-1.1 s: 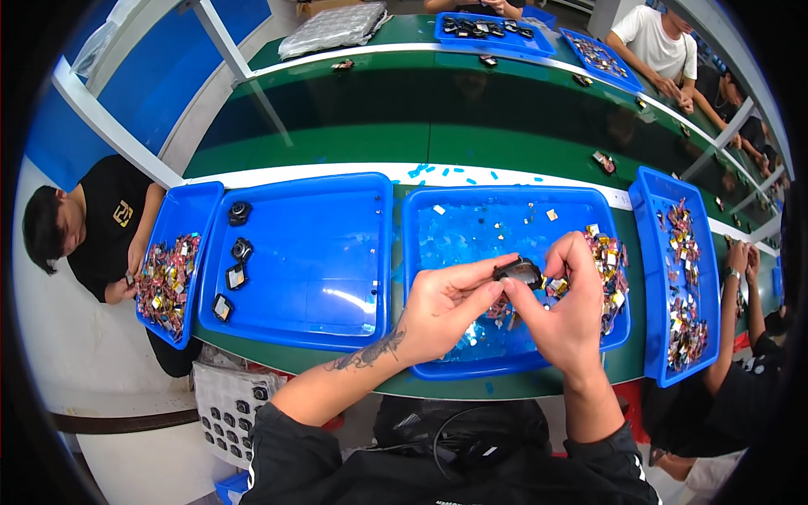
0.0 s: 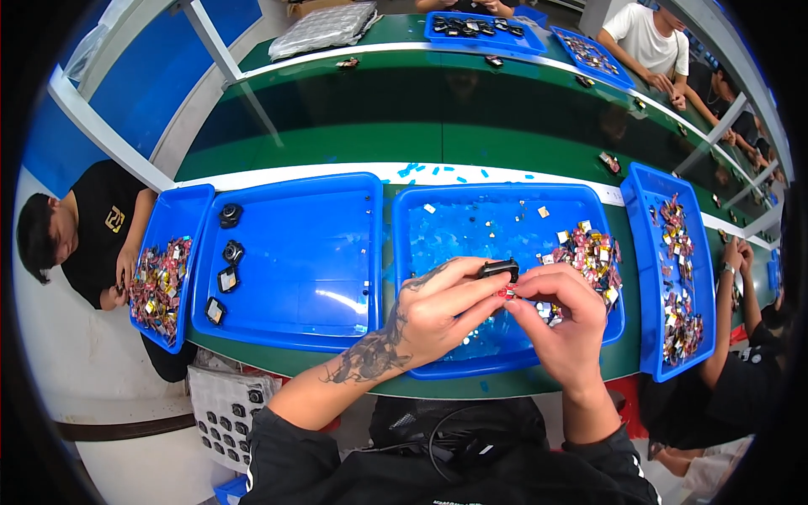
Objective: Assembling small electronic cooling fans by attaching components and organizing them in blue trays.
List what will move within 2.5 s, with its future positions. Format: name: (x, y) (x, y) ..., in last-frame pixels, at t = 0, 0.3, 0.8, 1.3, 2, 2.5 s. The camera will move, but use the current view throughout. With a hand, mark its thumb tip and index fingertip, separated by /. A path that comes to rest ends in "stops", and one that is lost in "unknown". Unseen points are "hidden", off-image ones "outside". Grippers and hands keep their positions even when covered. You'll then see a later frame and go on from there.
black square fan housing: (499, 270) (495, 278) (490, 266) (467, 259) (519, 148) (547, 155)
small yellow and silver wired component: hidden (504, 309) (489, 309) (462, 291) (518, 135) (544, 143)
black square fan housing: (229, 280) (229, 280) (229, 280) (229, 280) (231, 285) (398, 221)
left hand: (495, 297)/(505, 273) (490, 301)/(497, 286) (490, 295)/(501, 259) (484, 281)/(489, 233) (236, 285)/(224, 274) (398, 218)/(405, 199)
right hand: (515, 305)/(522, 286) (527, 294)/(528, 288) (506, 292)/(532, 269) (493, 277)/(507, 245) (521, 151)/(533, 142) (554, 284)/(556, 278)

